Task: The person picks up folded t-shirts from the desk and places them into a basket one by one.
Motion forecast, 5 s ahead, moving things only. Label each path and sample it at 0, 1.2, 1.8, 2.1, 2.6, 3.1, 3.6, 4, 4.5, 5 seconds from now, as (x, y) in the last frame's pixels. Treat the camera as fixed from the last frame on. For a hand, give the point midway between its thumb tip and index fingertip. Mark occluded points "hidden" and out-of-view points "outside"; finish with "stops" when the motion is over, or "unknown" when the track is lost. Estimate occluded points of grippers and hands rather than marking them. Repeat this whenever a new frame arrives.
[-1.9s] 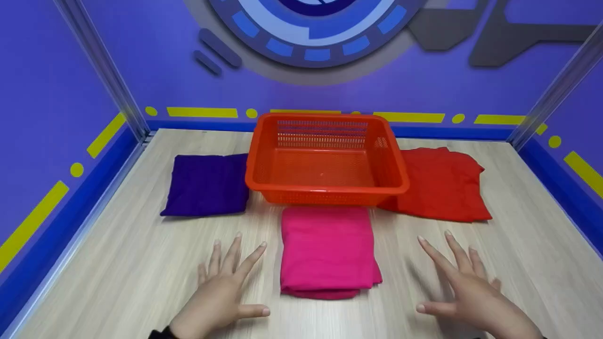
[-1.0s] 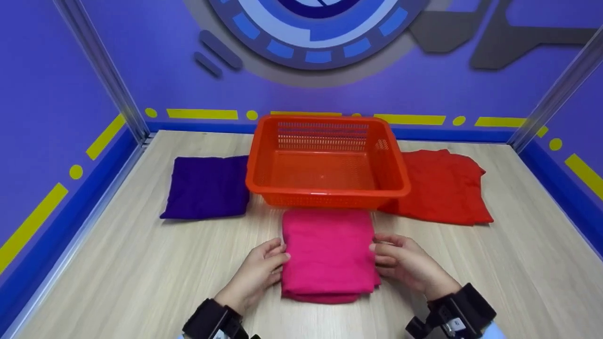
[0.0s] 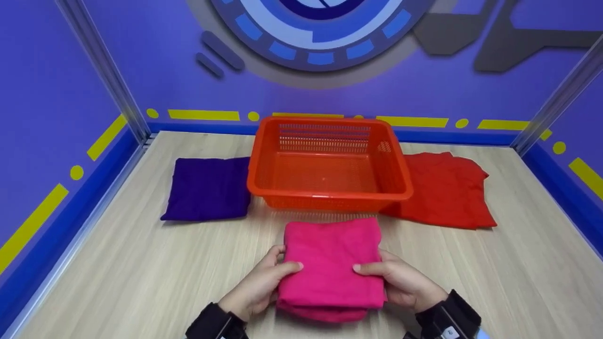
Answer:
folded pink t-shirt: (332, 267) (336, 155) (329, 160) (328, 165) (326, 178) stops
left hand: (303, 260) (301, 153) (303, 155) (303, 159) (297, 171) (296, 177) (300, 177) (301, 181) (300, 185) (305, 178)
right hand: (354, 262) (365, 159) (356, 163) (357, 173) (363, 180) (361, 177) (357, 176) (357, 176) (356, 179) (375, 161)

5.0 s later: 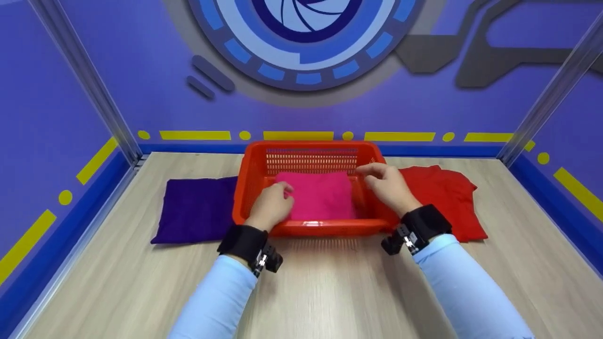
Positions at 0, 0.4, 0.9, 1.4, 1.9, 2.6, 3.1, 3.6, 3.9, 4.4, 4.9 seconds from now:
folded purple t-shirt: (202, 210) (202, 210) (202, 210) (201, 212) (198, 221) (189, 250) (191, 268) (208, 296) (223, 300) (261, 300) (295, 296)
left hand: (296, 196) (280, 185) (222, 189) (230, 207) (231, 220) (228, 250) (227, 272) (251, 296) (267, 301) (306, 303) (338, 299)
right hand: (364, 176) (379, 178) (389, 177) stops

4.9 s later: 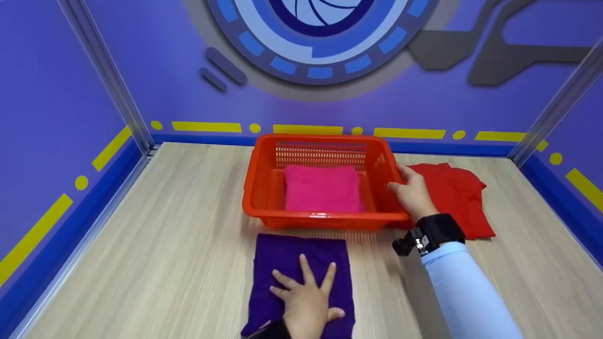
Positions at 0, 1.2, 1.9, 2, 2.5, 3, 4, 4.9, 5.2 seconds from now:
folded purple t-shirt: (301, 285) (324, 283) (322, 283) (322, 283) (324, 283) (334, 288) (336, 284) (326, 172) (321, 175)
left hand: (343, 290) (363, 285) (292, 264) (286, 261) (285, 278) (304, 277) (304, 271) (293, 176) (290, 175)
right hand: (396, 175) (394, 178) (402, 196) (400, 208) (374, 259) (362, 279) (373, 274) (362, 172) (357, 171)

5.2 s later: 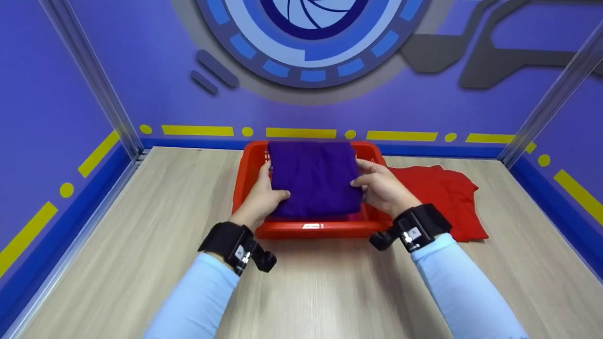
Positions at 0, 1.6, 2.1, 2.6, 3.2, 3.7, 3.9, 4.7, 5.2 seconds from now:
folded purple t-shirt: (315, 179) (315, 196) stops
folded red t-shirt: (437, 200) (437, 200) (437, 200) (437, 200) (437, 200) (435, 203) (437, 205) (446, 234) (453, 261)
left hand: (284, 179) (291, 205) (285, 191) (246, 189) stops
right hand: (352, 175) (345, 204) (344, 200) (364, 180) (410, 190) (408, 203) (408, 206) (420, 234) (425, 257)

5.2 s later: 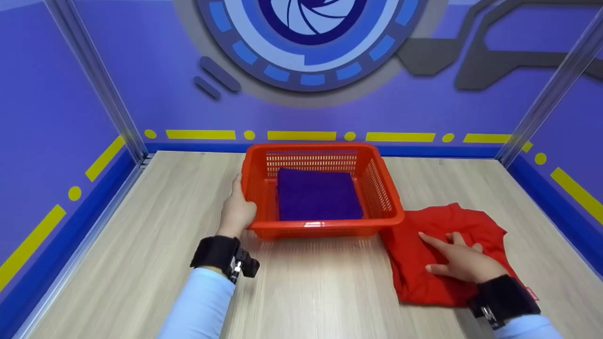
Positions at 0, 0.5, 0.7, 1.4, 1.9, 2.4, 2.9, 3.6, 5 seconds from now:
folded red t-shirt: (451, 255) (450, 278) (447, 283) (423, 294) (396, 295) (358, 296) (330, 293) stops
left hand: (247, 192) (247, 191) (247, 192) (247, 192) (248, 192) (248, 192) (248, 191) (247, 195) (296, 287)
right hand: (425, 254) (424, 277) (422, 284) (395, 295) (369, 298) (331, 297) (301, 294) (306, 294) (357, 281)

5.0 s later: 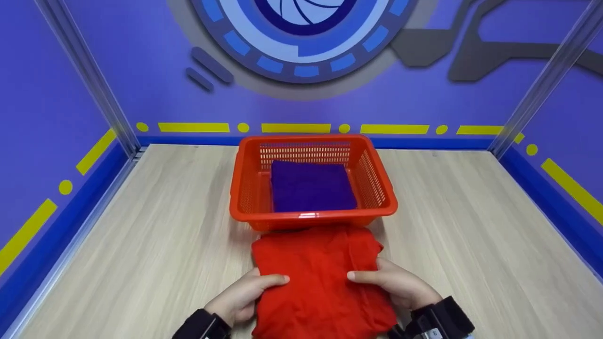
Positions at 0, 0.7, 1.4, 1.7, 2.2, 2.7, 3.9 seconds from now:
folded red t-shirt: (319, 282) (323, 283) (339, 267) (334, 218) (318, 157) (315, 175) hidden
left hand: (291, 277) (293, 276) (289, 255) (287, 212) (276, 161) (273, 178) unknown
right hand: (350, 271) (354, 275) (388, 253) (379, 212) (352, 147) (344, 169) unknown

